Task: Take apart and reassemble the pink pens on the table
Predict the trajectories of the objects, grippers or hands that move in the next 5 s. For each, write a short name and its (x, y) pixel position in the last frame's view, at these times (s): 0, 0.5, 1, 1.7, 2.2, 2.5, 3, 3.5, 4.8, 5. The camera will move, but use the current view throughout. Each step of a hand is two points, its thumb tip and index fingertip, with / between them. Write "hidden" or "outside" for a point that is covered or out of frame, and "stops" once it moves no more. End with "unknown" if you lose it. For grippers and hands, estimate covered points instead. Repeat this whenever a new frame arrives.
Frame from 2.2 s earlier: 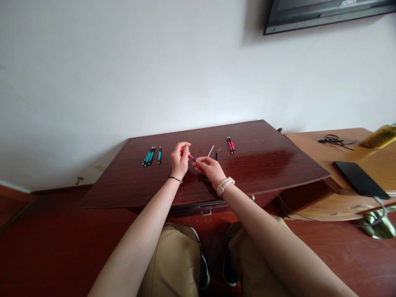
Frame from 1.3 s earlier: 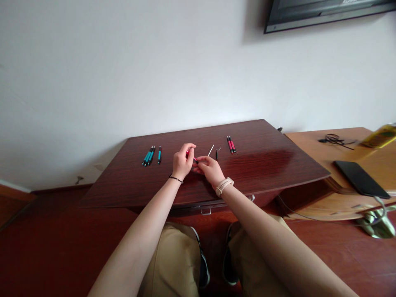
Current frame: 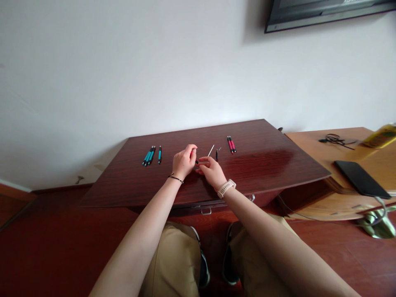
left hand: (194, 151)/(196, 149) (198, 153)/(200, 151) (199, 154)/(201, 151) (202, 157)/(204, 152) (201, 163)/(201, 154) (201, 165)/(200, 152) (202, 166)/(200, 152) (203, 167)/(200, 151) (199, 169)/(199, 155) (198, 168)/(199, 155)
right hand: (201, 167)/(199, 161) (202, 169)/(201, 163) (204, 167)/(203, 162) (208, 166)/(207, 160) (208, 166)/(207, 162) (208, 166)/(207, 162) (210, 164)/(210, 161) (223, 157)/(225, 150) (226, 147)/(225, 145) (220, 144)/(218, 144)

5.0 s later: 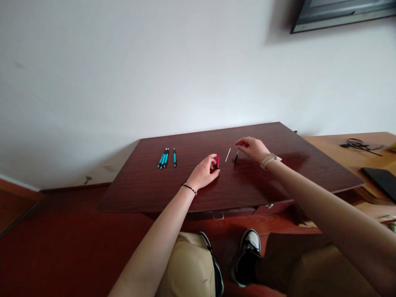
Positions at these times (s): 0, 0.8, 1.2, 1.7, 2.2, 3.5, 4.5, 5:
white ink refill: (228, 154) (222, 152) (225, 128) (233, 176) (234, 175) (217, 146) (220, 151) (218, 152)
left hand: (218, 171)/(218, 157) (217, 170)/(218, 156) (216, 165)/(213, 151) (213, 167)/(226, 158) (233, 188)/(241, 183) (216, 148)/(216, 147) (220, 153)/(218, 147) (220, 163)/(218, 156)
right hand: (239, 147)/(236, 146) (233, 151)/(232, 152) (228, 138)/(230, 139) (235, 185)/(235, 188) (241, 193)/(235, 199) (244, 173)/(239, 176) (245, 172)/(240, 175) (246, 170)/(243, 173)

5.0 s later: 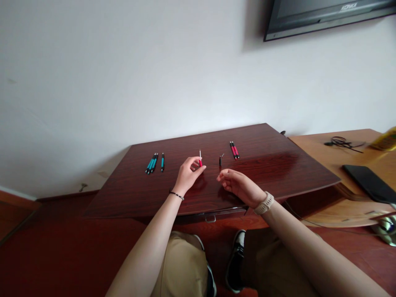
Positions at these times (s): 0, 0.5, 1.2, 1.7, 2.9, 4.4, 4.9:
small metal spring: (223, 154) (223, 154) (223, 154) (222, 155) (227, 150) (229, 148) (224, 144)
left hand: (204, 167)/(202, 161) (204, 168)/(202, 168) (203, 171)/(204, 169) (203, 167)/(204, 166) (204, 168)/(206, 167) stops
right hand: (223, 174)/(222, 177) (231, 167)/(230, 168) (233, 159)/(230, 156) (225, 155)/(222, 157) (228, 152)/(226, 152) (231, 151)/(229, 150) (226, 142)/(227, 139)

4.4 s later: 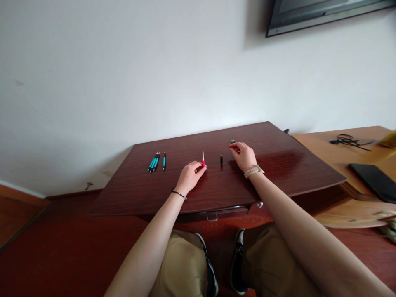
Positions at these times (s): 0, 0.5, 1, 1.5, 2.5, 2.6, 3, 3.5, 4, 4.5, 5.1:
black pen grip section: (222, 161) (222, 161) (222, 161) (222, 161) (222, 161) (222, 161) (222, 161) (222, 161) (219, 155) (204, 141) (202, 143)
small metal spring: (230, 147) (225, 142) (201, 147) (199, 149) hidden hidden hidden hidden hidden hidden hidden
right hand: (232, 150)/(230, 148) (227, 141)/(227, 138) (203, 145)/(206, 140) (203, 147)/(206, 141) (221, 155)/(221, 147) (225, 155)/(225, 148) (230, 161)/(229, 156) (226, 161)/(226, 156) (217, 154)/(219, 157) (203, 140)/(202, 144) (200, 144)/(198, 144)

